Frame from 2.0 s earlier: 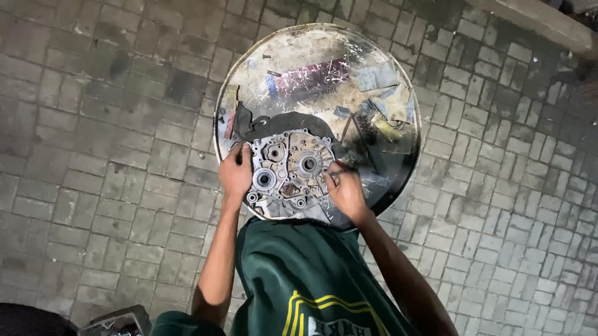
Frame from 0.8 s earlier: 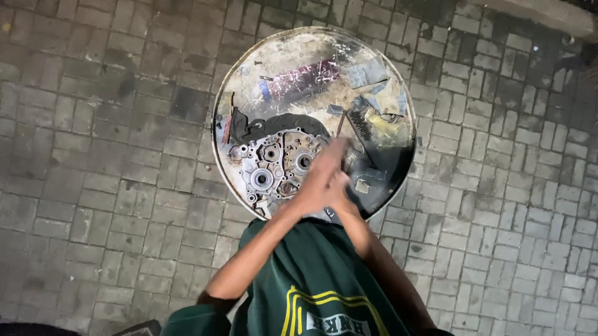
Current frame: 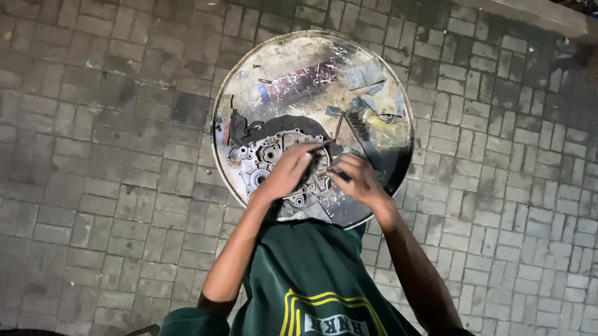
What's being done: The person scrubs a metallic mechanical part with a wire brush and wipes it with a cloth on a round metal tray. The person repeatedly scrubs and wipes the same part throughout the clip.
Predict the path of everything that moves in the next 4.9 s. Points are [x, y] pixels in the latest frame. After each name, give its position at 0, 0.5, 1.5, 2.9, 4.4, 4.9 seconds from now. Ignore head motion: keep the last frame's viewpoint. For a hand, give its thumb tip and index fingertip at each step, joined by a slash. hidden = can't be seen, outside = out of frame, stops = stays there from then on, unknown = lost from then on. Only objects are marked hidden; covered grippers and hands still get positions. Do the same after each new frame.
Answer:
thin metal scraper rod: [322, 146] [319, 172] [331, 169] [309, 164] hidden hidden
small dark sandpaper scrap: [332, 172] [326, 171] [223, 181] [233, 159] stops
left hand: [309, 155]/[324, 146] [326, 178]/[327, 176] [208, 186]/[213, 177] [232, 167]/[237, 159] stops
right hand: [327, 173]/[333, 173] [324, 178]/[333, 180] [337, 175]/[344, 181] [323, 170]/[316, 171] [326, 168]/[325, 172] [322, 174]/[328, 182]

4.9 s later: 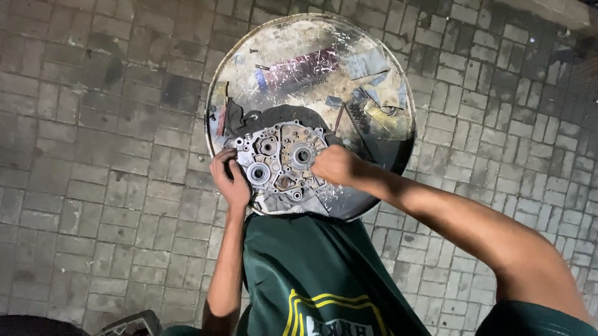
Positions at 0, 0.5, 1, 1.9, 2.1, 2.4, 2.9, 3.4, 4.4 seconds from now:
thin metal scraper rod: hidden [334, 157] [332, 161] [333, 167] [328, 172] [336, 162] [331, 157] [329, 157] [335, 140]
right hand: [321, 168]/[328, 176] [336, 167]/[347, 176] [337, 172]/[343, 163] [343, 169]/[335, 172] [344, 174]/[335, 177] [338, 166]/[335, 175] [346, 159]/[343, 168] [338, 155]/[339, 162] [331, 136]/[339, 146]

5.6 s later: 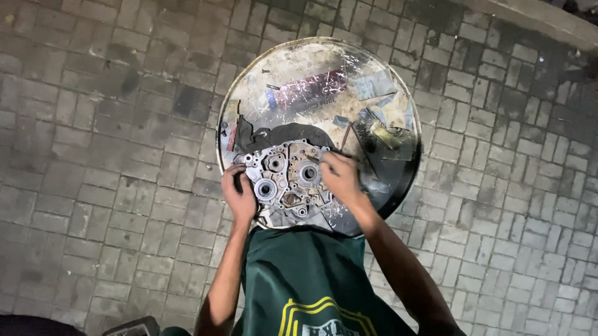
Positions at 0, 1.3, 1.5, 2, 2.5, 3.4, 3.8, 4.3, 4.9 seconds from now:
metal engine crankcase half: [288, 178] [292, 179] [295, 177] [289, 173] [289, 173] [285, 174] [291, 183] [298, 186] [317, 173]
thin metal scraper rod: [318, 161] [355, 171] [354, 172] [354, 172] [354, 172] [354, 172] [354, 172] [354, 172] hidden
left hand: [243, 175]/[245, 172] [323, 215]/[319, 198] [327, 210]/[323, 193] [334, 200]/[325, 189] [335, 188]/[322, 190] [328, 189]/[311, 198] [323, 191]/[307, 208] [320, 209]/[302, 223] [300, 210]/[301, 191]
right hand: [324, 164]/[322, 172] [353, 186]/[362, 169] [357, 197]/[360, 186] [337, 214]/[338, 197] [335, 218]/[333, 206] [302, 199]/[302, 183] [335, 175]/[306, 181] [319, 174]/[314, 180] [307, 178]/[335, 147]

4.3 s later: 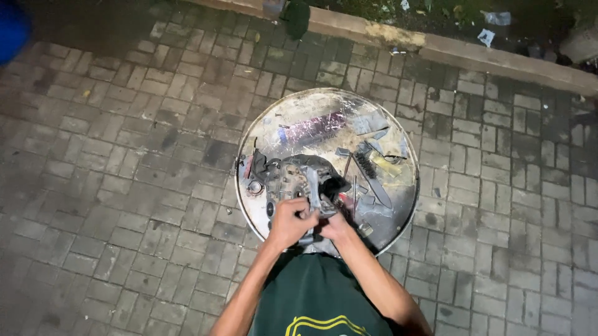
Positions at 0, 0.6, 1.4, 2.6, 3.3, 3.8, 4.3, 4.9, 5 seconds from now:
metal engine crankcase half: [301, 196] [314, 180] [320, 187] [323, 191] [321, 194] [333, 186] [335, 174] [363, 169] [366, 181]
left hand: [317, 209]/[301, 221] [299, 207]/[301, 195] [280, 196]/[289, 199] [286, 203]/[293, 207] [285, 197]/[294, 206] [309, 184]/[313, 203] [279, 174]/[285, 184] [270, 200]/[272, 200] [276, 199]/[270, 200]
right hand: [321, 191]/[318, 197] [306, 185]/[331, 160] [312, 208]/[318, 179] [297, 168]/[302, 147] [292, 181]/[296, 160] [329, 226]/[350, 188] [343, 201]/[346, 174] [385, 179]/[386, 164] [399, 181]/[397, 182]

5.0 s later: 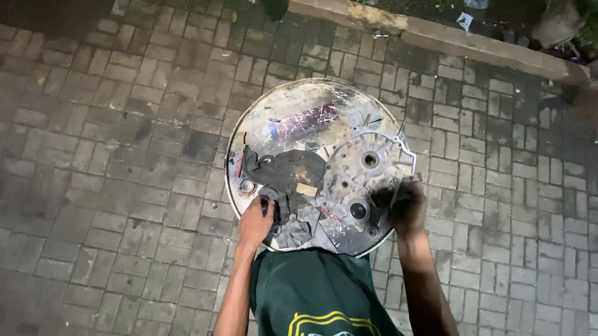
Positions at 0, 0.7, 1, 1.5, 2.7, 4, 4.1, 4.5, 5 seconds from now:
metal engine crankcase half: [366, 182] [325, 209] [320, 211] [338, 219] [330, 221] [313, 197] stops
left hand: [271, 202]/[265, 202] [269, 192]/[272, 192] [273, 188]/[272, 188] [296, 200]/[312, 189] [268, 205]/[272, 201] [290, 191]/[284, 191] [289, 191]/[281, 191] [283, 190]/[281, 187] [282, 189]/[281, 186]
right hand: [400, 182]/[399, 183] [353, 197]/[348, 206] [353, 196]/[346, 205] [366, 251]/[373, 238] [392, 229]/[366, 228] [373, 203]/[373, 193] [373, 202]/[373, 197] [354, 215]/[354, 203] [358, 234]/[360, 217]

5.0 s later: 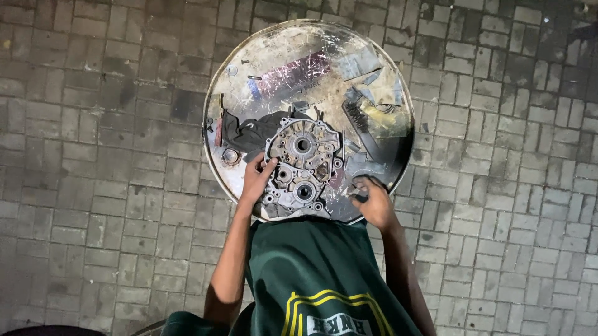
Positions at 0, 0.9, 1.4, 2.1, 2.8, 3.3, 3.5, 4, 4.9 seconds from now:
small square sandpaper piece: [358, 189] [363, 198] [360, 194] [325, 201] [327, 198] [370, 168] [367, 169] [350, 201] [322, 194]
right hand: [351, 202]/[354, 183] [358, 194]/[366, 193] [359, 191]/[359, 191] [320, 202]/[323, 193] [322, 196]/[324, 190] [361, 164]/[369, 167] [359, 167]/[366, 167] [341, 206]/[346, 195] [319, 195]/[324, 194]

